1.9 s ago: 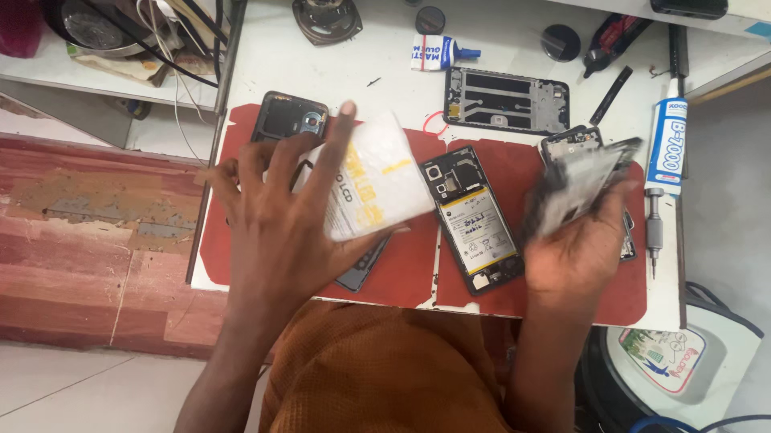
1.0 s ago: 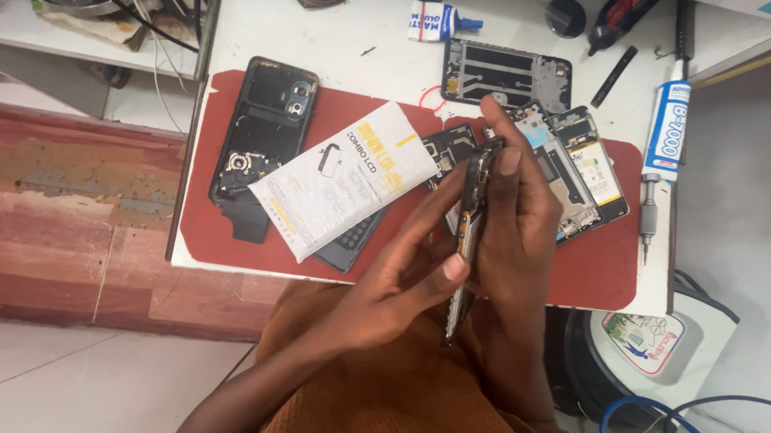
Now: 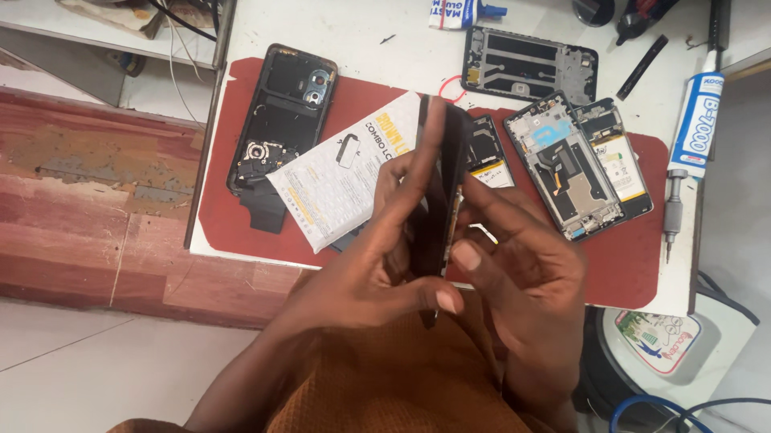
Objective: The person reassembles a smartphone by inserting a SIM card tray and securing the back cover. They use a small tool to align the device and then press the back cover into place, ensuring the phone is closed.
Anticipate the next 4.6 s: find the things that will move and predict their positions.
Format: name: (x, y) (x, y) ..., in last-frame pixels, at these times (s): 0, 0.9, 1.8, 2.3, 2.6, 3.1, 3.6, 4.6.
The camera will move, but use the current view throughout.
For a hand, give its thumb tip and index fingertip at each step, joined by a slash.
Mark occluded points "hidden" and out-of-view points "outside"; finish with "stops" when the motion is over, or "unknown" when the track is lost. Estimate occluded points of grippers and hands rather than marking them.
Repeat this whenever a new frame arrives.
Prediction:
white Combo LCD packet: (352, 171) (352, 171) (352, 171) (352, 171) (352, 171) (352, 171) (352, 171) (375, 171)
black Vivo phone with exposed battery: (438, 210) (449, 199) (433, 196) (427, 184) (433, 177) (434, 180) (387, 182) (223, 194)
left hand: (468, 313)/(427, 130) (476, 320)/(461, 145) (468, 263)/(419, 113) (458, 246)/(379, 84) (480, 240)/(342, 90) (471, 251)/(376, 90) (330, 199)/(472, 167) (271, 222)/(183, 94)
right hand: (458, 247)/(467, 183) (472, 244)/(487, 194) (465, 232)/(470, 183) (473, 222)/(474, 167) (467, 213)/(467, 159) (505, 212)/(477, 162) (528, 205)/(507, 189) (410, 190)/(461, 145)

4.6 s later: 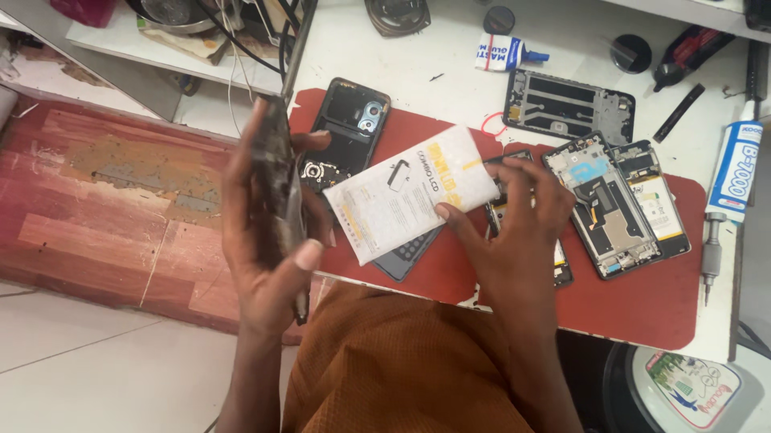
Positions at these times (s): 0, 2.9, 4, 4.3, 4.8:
blue Motorola phone with yellow-edged battery: (530, 219) (526, 231) (531, 252) (493, 261) (468, 228)
left hand: (320, 234)/(253, 119) (468, 58)/(456, 27) (509, 286)/(501, 181) (492, 265)/(440, 164) (437, 199)/(447, 144)
right hand: (439, 214)/(490, 175) (483, 255)/(550, 210) (514, 313)/(513, 214) (510, 272)/(492, 212) (537, 238)/(544, 221)

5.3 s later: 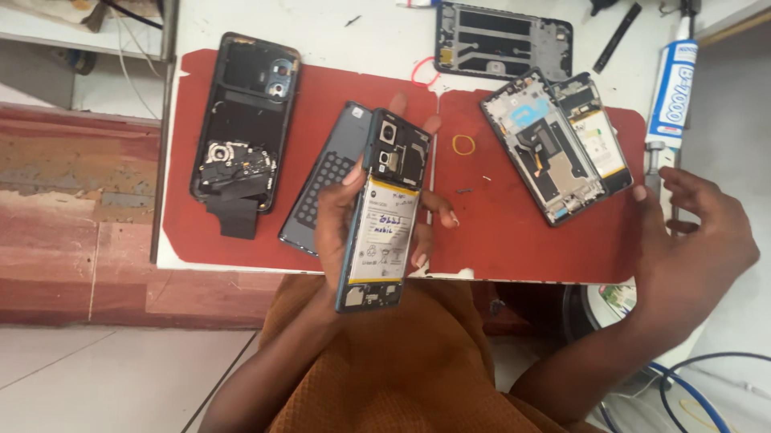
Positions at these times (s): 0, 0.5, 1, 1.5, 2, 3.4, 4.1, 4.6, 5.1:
blue Motorola phone with yellow-edged battery: (384, 213) (402, 222) (403, 223) (400, 220) (466, 281) (432, 237) (393, 237) (398, 240) (400, 240)
phone display frame with blue film: (542, 146) (542, 146) (544, 150) (570, 172) (682, 131) (572, 122) stops
small flat black pry tool: hidden hidden hidden hidden (576, 189) (549, 188) (461, 200) (405, 218) (405, 220)
left hand: (352, 171)/(398, 106) (389, 183)/(424, 116) (389, 180)/(424, 115) (386, 178)/(423, 113) (499, 280)/(523, 206) (497, 264)/(423, 136) (366, 187)/(408, 132) (378, 193)/(406, 133) (379, 195)/(404, 133)
right hand: (645, 187)/(669, 173) (704, 179)/(710, 164) (581, 175)/(599, 144) (621, 199)/(614, 188) (724, 177)/(718, 162) (553, 199)/(565, 196) (479, 214)/(490, 216) (432, 232)/(432, 206) (432, 238)/(434, 215)

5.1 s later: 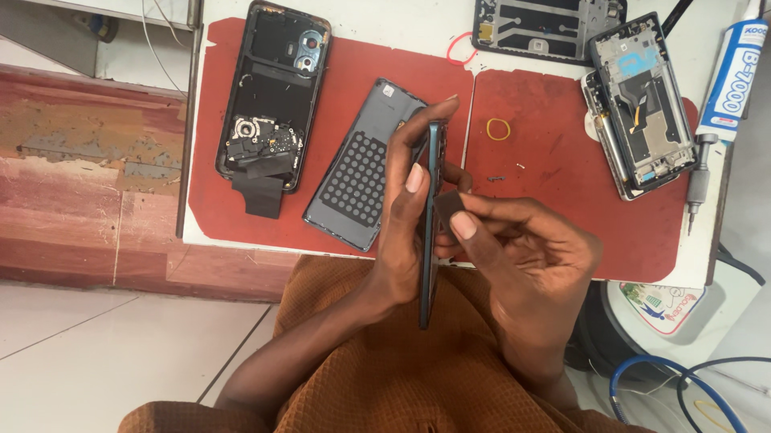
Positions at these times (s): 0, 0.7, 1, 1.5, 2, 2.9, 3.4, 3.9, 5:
small flat black pry tool: (449, 208) (450, 219) (450, 223) (452, 233) (449, 226) (450, 232) (453, 225) (449, 228) (453, 232)
left hand: (415, 175)/(441, 106) (417, 181)/(437, 121) (419, 186)/(440, 128) (424, 196)/(437, 137) (415, 194)/(424, 130) (423, 199)/(435, 139) (415, 196)/(424, 136) (412, 198)/(427, 137) (420, 210)/(434, 155)
right hand: (465, 223)/(468, 199) (462, 231)/(467, 213) (460, 237)/(464, 225) (448, 251)/(470, 244) (457, 242)/(473, 230) (451, 248)/(467, 245) (465, 242)/(474, 228) (462, 248)/(467, 227) (457, 259)/(473, 247)

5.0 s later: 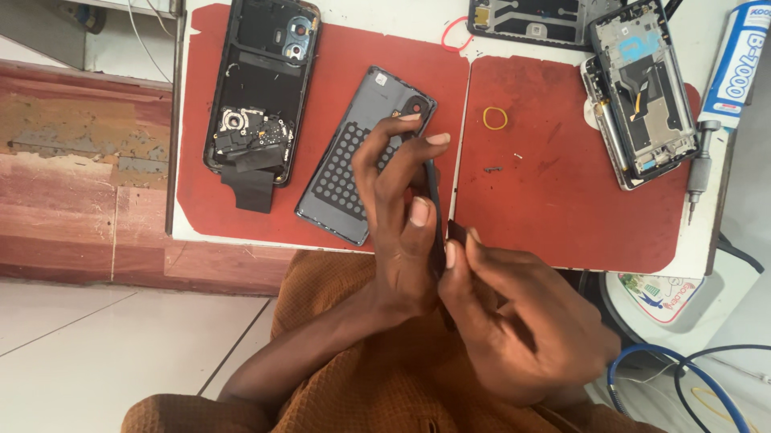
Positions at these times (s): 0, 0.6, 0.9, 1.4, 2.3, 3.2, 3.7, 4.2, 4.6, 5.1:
blue Motorola phone with yellow-edged battery: (438, 231) (438, 240) (444, 235) (444, 217) (449, 222) (430, 225) (446, 221) (444, 214) stops
small flat black pry tool: (457, 232) (455, 228) (458, 233) (451, 223) (534, 152) (477, 211) (475, 219) (479, 222) (484, 225) (478, 219)
left hand: (421, 205)/(435, 146) (418, 195)/(446, 142) (432, 199)/(454, 155) (431, 193)/(446, 130) (467, 221)/(455, 117) (431, 229)/(452, 99) (457, 245)/(451, 101) (465, 242)/(444, 90) (470, 235)/(443, 112) (461, 230)/(437, 109)
right hand: (459, 255)/(476, 242) (463, 242)/(474, 224) (464, 246)/(481, 236) (453, 239)/(471, 233) (542, 154)/(546, 146) (491, 223)/(496, 202) (486, 229)/(498, 214) (484, 229)/(501, 226) (479, 231)/(504, 224) (472, 230)/(494, 227)

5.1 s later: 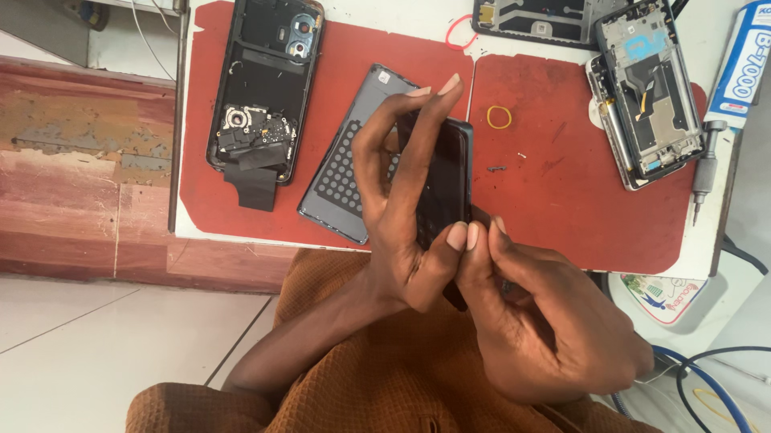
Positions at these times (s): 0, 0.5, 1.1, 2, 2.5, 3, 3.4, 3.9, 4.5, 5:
blue Motorola phone with yellow-edged battery: (443, 208) (442, 207) (444, 200) (434, 195) (439, 205) (410, 208) (395, 205) (400, 205) (445, 224) (438, 222)
small flat black pry tool: (481, 216) (480, 209) (486, 195) (486, 168) (581, 169) (583, 170) (583, 170) (583, 170) hidden hidden
left hand: (464, 227)/(439, 105) (467, 219)/(442, 107) (473, 183)/(451, 105) (465, 165)/(418, 92) (462, 174)/(442, 90) (424, 173)/(446, 80) (382, 158)/(437, 79) (401, 176)/(439, 80) (479, 236)/(455, 108) (467, 239)/(466, 126)
right hand: (474, 227)/(497, 225) (474, 222)/(494, 222) (482, 203)/(503, 193) (488, 178)/(502, 162) (594, 169)/(610, 158) (650, 119)/(653, 111) (656, 131)/(659, 128) (663, 139)/(680, 134) (543, 142)/(550, 129) (537, 139)/(543, 134)

